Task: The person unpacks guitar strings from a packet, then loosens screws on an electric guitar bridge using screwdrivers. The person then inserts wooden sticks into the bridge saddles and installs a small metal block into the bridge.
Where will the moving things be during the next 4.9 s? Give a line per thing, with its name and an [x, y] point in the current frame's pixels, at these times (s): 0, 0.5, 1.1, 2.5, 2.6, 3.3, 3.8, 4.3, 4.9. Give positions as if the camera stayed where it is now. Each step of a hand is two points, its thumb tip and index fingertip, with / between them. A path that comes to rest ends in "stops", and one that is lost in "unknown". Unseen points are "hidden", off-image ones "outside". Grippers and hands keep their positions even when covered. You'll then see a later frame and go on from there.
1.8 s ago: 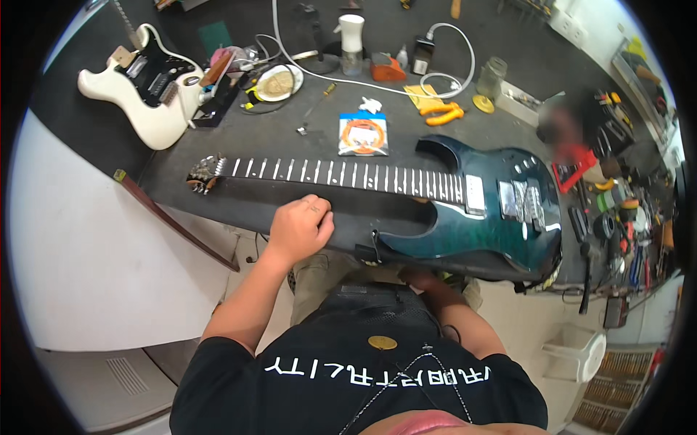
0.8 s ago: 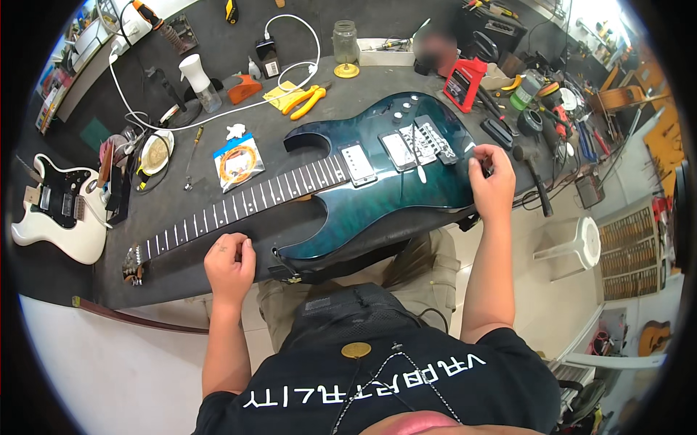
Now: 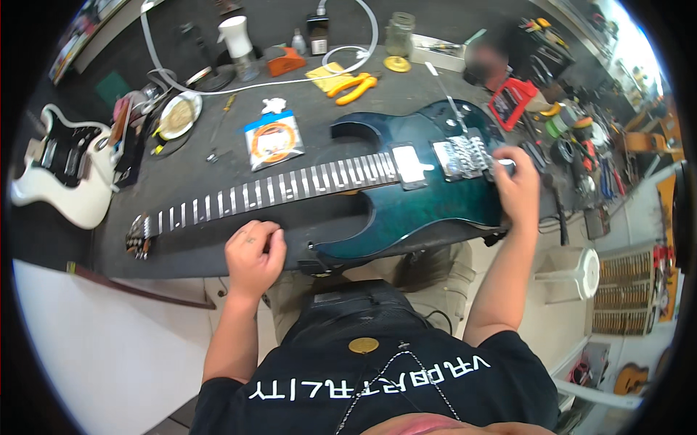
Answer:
blue and black guitar string packet: [273, 140] [273, 140] [276, 136] [289, 216] [294, 218] [283, 226] [255, 200] [239, 182] [275, 114]
silver foil pouch: hidden hidden hidden hidden hidden [322, 221] [318, 256] [306, 233] [353, 185]
left hand: [277, 231]/[276, 233] [287, 230]/[284, 232] [260, 134]/[251, 137] [282, 283]/[256, 145] [287, 294]/[267, 156] [288, 298]/[259, 168] [232, 250]/[226, 143] [212, 212]/[211, 156] [323, 177]/[331, 154]
right hand: [499, 165]/[500, 157] [545, 173]/[543, 168] [539, 169]/[537, 166] [303, 235]/[316, 191] [303, 238]/[318, 195] [313, 242]/[313, 224] [328, 257]/[313, 242] [327, 238]/[324, 234] [399, 186]/[397, 186]

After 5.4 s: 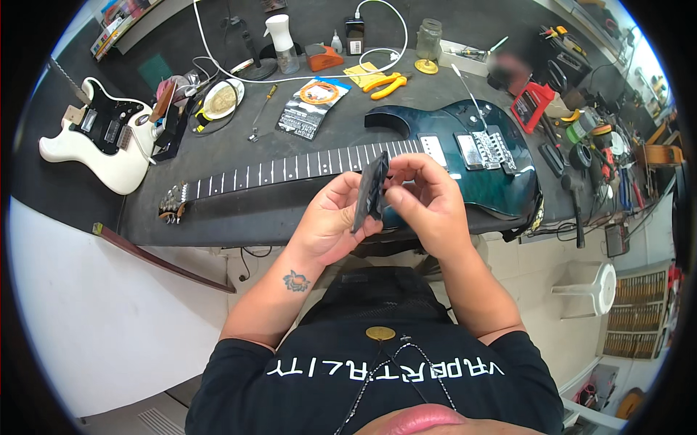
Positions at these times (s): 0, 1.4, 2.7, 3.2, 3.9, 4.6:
silver foil pouch: [370, 192] [412, 202] [455, 206] [454, 234] [439, 228] [428, 217]
left hand: [363, 199]/[369, 188] [376, 229]/[371, 212] [401, 200]/[388, 208] [395, 229]/[394, 228] [388, 216]/[392, 214] [399, 244]/[412, 235]
right hand: [385, 196]/[391, 166] [398, 214]/[402, 212] [447, 210]/[454, 200] [436, 226]/[441, 211] [440, 243]/[446, 230] [432, 207]/[437, 203]

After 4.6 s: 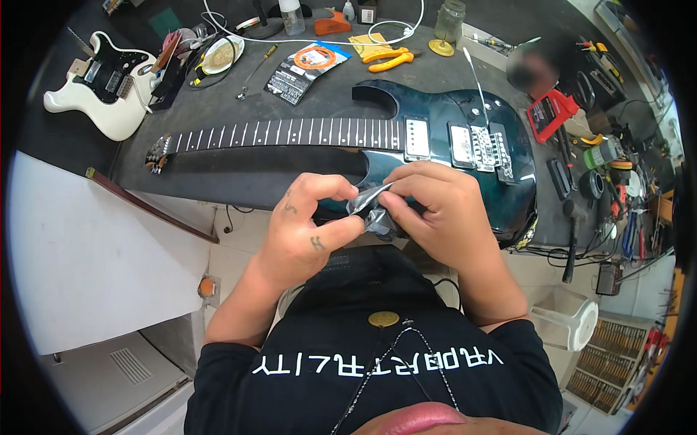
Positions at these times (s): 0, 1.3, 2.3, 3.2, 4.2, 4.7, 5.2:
silver foil pouch: [371, 210] [367, 183] [198, 86] [186, 105] stops
coiled guitar strings: hidden hidden [432, 158] [371, 130] [315, 103] stops
left hand: [349, 231]/[359, 225] [328, 169]/[327, 155] [168, 102]/[170, 99] [336, 124]/[347, 123] [301, 102]/[297, 94] [312, 112]/[309, 104] [313, 112]/[313, 107]
right hand: [391, 199]/[398, 196] [398, 202]/[380, 191] [472, 167]/[462, 160] [411, 136]/[397, 131] [539, 100]/[534, 99] [515, 102]/[513, 105] [513, 104]/[512, 107]

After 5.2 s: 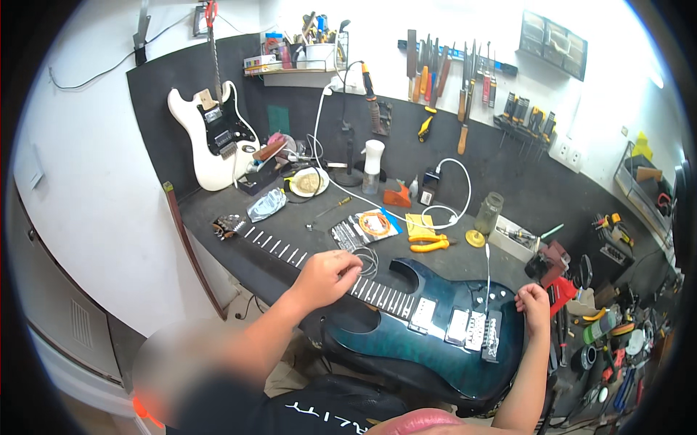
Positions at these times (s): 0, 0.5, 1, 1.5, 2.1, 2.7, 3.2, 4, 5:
left hand: [356, 267]/[357, 264] [339, 265]/[339, 259] [346, 271]/[346, 263] [345, 272]/[345, 264] [342, 270]/[343, 264] [351, 255]/[350, 249] [487, 206]/[485, 198] [473, 179]/[471, 178] [551, 91]/[542, 74]

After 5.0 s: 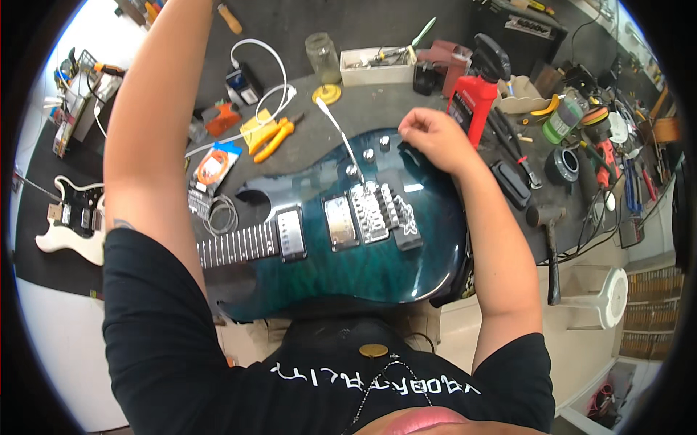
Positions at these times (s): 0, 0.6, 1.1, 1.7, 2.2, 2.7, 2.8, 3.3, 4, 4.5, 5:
black and yellow precision screwdriver: hidden [401, 50] [309, 62] [305, 135] stops
black and yellow precision screwdriver: outside outside outside outside outside outside outside outside outside outside [416, 76]
right hand: [403, 133]/[404, 133] [403, 142]/[401, 132] [417, 128]/[416, 125] [558, 174]/[556, 174] [516, 195]/[514, 195] [507, 186]/[507, 186] [520, 191]/[520, 191] [437, 54]/[442, 61] outside unknown

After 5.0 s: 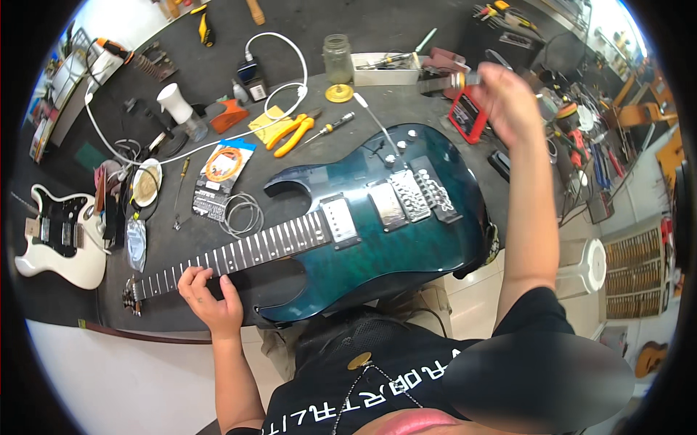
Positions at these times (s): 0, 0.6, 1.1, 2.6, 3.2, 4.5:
black and yellow precision screwdriver: [330, 127] [330, 127] [330, 127] [335, 126] [314, 105] [362, 150]
black and yellow precision screwdriver: [455, 80] [475, 163] [473, 159] [477, 167] stops
left hand: [221, 279]/[208, 271] [212, 277]/[202, 268] [212, 278]/[202, 268] [324, 129]/[315, 122] [335, 114]/[330, 107] [381, 156]/[374, 147]
right hand: [487, 72]/[477, 68] [487, 144]/[479, 140] [484, 134]/[476, 139] [480, 152]/[476, 140] [480, 161]/[481, 134] [479, 163]/[478, 133]

